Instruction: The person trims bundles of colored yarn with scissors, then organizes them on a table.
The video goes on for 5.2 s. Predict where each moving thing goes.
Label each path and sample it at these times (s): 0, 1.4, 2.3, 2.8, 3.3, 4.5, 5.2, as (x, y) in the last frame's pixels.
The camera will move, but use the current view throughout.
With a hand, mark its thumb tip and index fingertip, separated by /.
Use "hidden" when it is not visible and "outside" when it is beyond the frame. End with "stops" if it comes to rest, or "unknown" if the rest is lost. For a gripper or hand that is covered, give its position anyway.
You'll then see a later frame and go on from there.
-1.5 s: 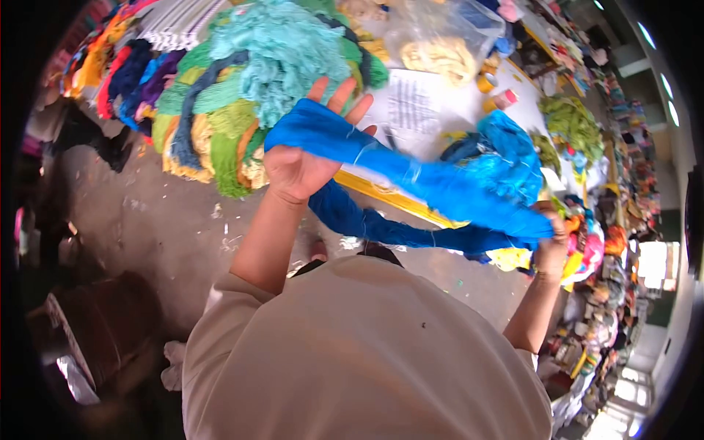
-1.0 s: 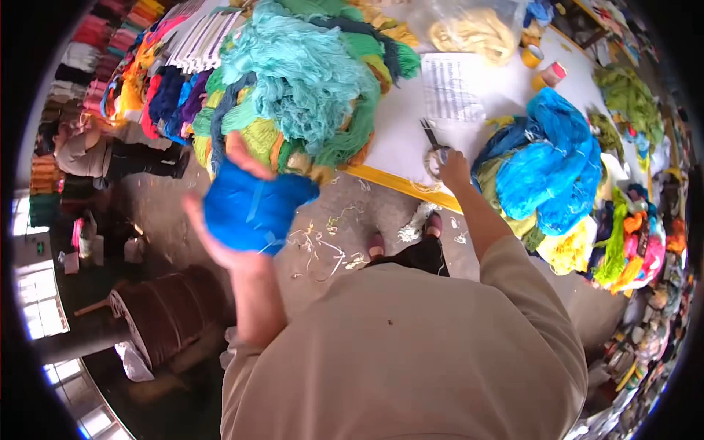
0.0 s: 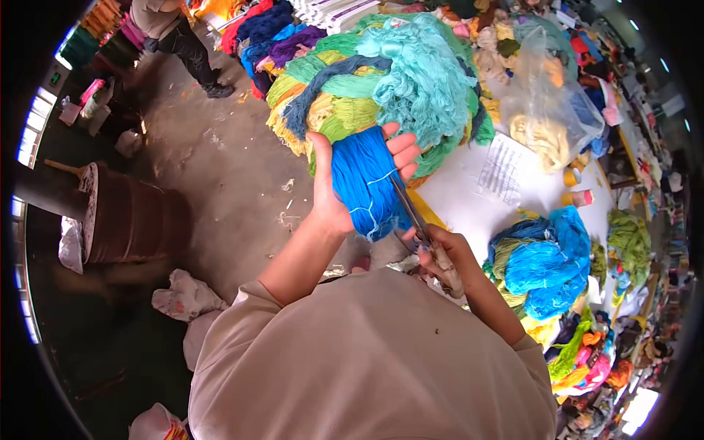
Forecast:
royal blue yarn skein: (368, 181) (388, 209) (340, 181) (351, 190) (337, 183) (376, 179) (368, 142)
large scissors with wrapped handles: (424, 236) (449, 248) (409, 248) (408, 233) (502, 235) (452, 216) (379, 223)
left hand: (304, 134)/(394, 126) (427, 283)/(460, 192) (286, 141)/(364, 122) (313, 140)/(370, 134) (289, 133)/(335, 122) (321, 133)/(398, 117) (350, 90)/(356, 88)
right hand: (420, 246)/(408, 238) (439, 255)/(453, 196) (413, 250)/(392, 246) (383, 239)/(381, 208) (474, 245)/(483, 218) (409, 224)/(433, 184) (399, 211)/(363, 213)

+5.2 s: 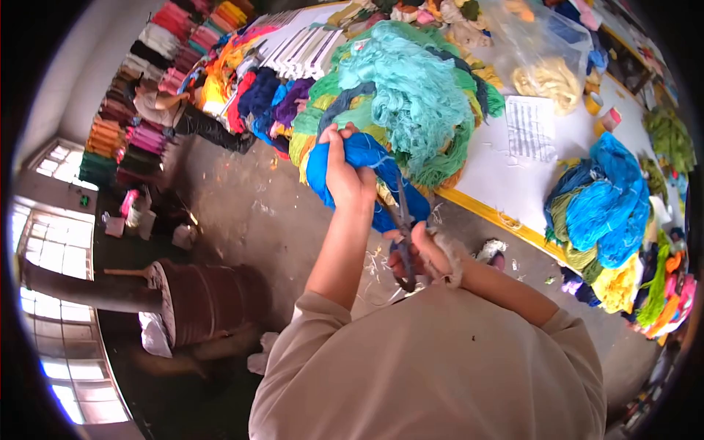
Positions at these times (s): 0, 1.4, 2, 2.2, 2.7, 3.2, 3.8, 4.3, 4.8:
royal blue yarn skein: (368, 170) (355, 210) (342, 222) (373, 218) (357, 216) (355, 223) (370, 211) (363, 229) (357, 214)
large scissors with wrapped handles: (407, 236) (407, 229) (453, 178) (432, 188) (466, 216) (427, 228) (396, 241) (492, 223) (493, 204)
left hand: (332, 136)/(336, 131) (330, 188)/(358, 206) (369, 203)/(393, 196) (427, 216)/(397, 147) (277, 211)/(325, 156) (291, 189)/(344, 154) (328, 187)/(373, 161) (416, 230)/(409, 177) (261, 217)/(300, 161)
right hand: (417, 220)/(393, 233) (402, 232)/(399, 247) (435, 207)/(431, 174) (406, 258)/(413, 165) (461, 248)/(443, 190) (428, 226)/(413, 234) (410, 238)/(382, 223) (452, 251)/(474, 179) (469, 240)/(469, 174)

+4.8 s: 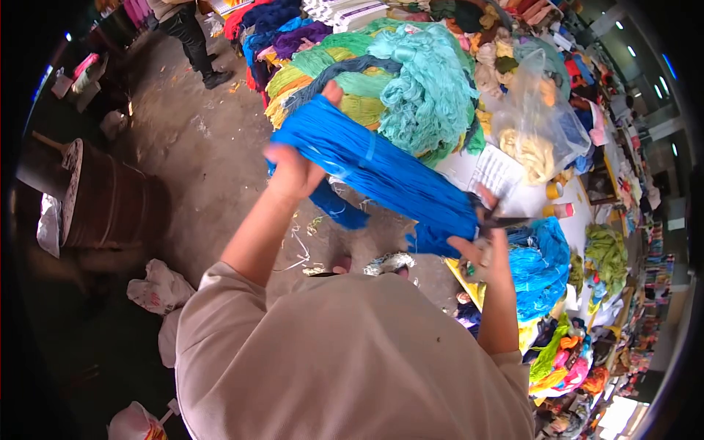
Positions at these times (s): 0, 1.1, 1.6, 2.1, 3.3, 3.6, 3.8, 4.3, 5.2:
royal blue yarn skein: (374, 170) (377, 157) (379, 175) (362, 159) (389, 180) (370, 195) (372, 199) (389, 179) (382, 184)
large scissors with wrapped handles: (487, 222) (393, 197) (475, 231) (465, 208) (400, 225) (460, 233) (482, 248) (481, 287) (542, 293)
left hand: (279, 118)/(338, 88) (350, 118)/(393, 119) (428, 213)/(446, 155) (305, 154)/(358, 93) (376, 151)/(417, 150) (408, 165)/(418, 152) (437, 190)/(442, 172) (383, 145)/(386, 138) (357, 126)/(366, 136)
right hand: (448, 243)/(483, 189) (398, 207)/(392, 178) (442, 244)/(469, 205) (445, 223)/(459, 180) (407, 232)/(400, 200) (430, 241)/(446, 213) (454, 265)/(470, 236) (464, 297)/(472, 278) (534, 294)/(548, 289)

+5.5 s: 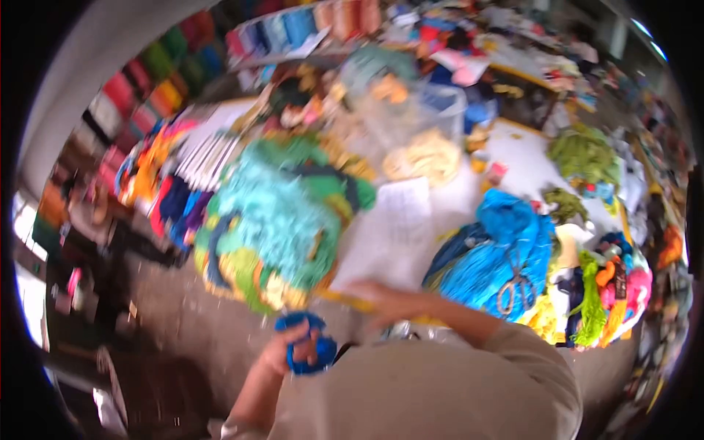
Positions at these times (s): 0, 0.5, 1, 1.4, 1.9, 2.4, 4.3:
royal blue yarn skein: (306, 343) (296, 313) (209, 154) (237, 167) (237, 169) (241, 174) (246, 170)
left hand: (301, 322)/(308, 335) (235, 343)/(244, 334) (219, 216)/(222, 216) (245, 212)/(245, 214) stops
right hand: (374, 330)/(356, 287) (373, 306)/(363, 296) (278, 113)/(275, 88) (121, 289)/(87, 313) unknown

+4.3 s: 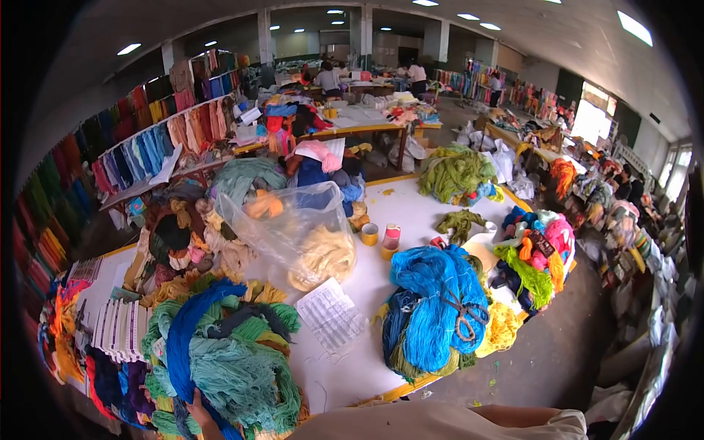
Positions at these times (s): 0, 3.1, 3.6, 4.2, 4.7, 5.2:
royal blue yarn skein: (179, 350) (229, 332) stops
left hand: (195, 390)/(191, 385) (373, 402)/(375, 398) (348, 425)/(345, 424) (353, 384)/(311, 381) stops

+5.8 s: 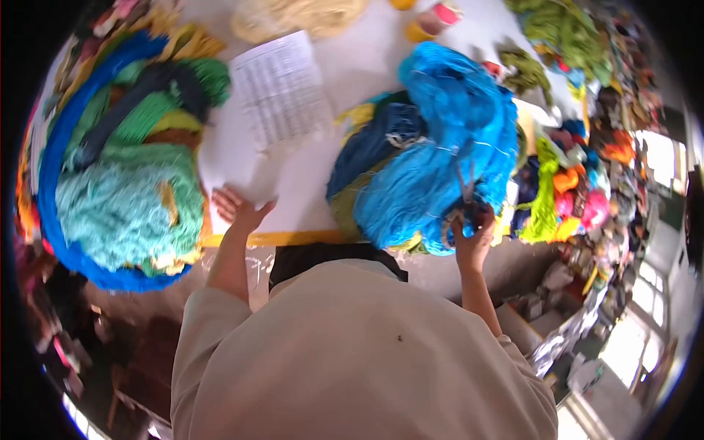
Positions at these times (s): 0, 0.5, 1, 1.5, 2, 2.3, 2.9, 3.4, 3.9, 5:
large scissors with wrapped handles: (468, 203) (505, 173) (538, 164) outside outside outside outside outside (429, 438) (426, 399)
sky blue yarn skein: (442, 159) (442, 159) (442, 159) (487, 263) (289, 354) (282, 359) (274, 378) (299, 363) (299, 361) (286, 384)
left hand: (274, 203)/(222, 187) (272, 203)/(222, 187) (272, 203)/(221, 189) (423, 264)/(435, 247) outside outside outside outside outside outside
right hand: (456, 223)/(488, 205) (498, 167)/(512, 153) (513, 163)/(533, 145) outside outside/(420, 439) outside/(348, 434) outside outside (401, 430)/(417, 439) (408, 395)/(418, 397)

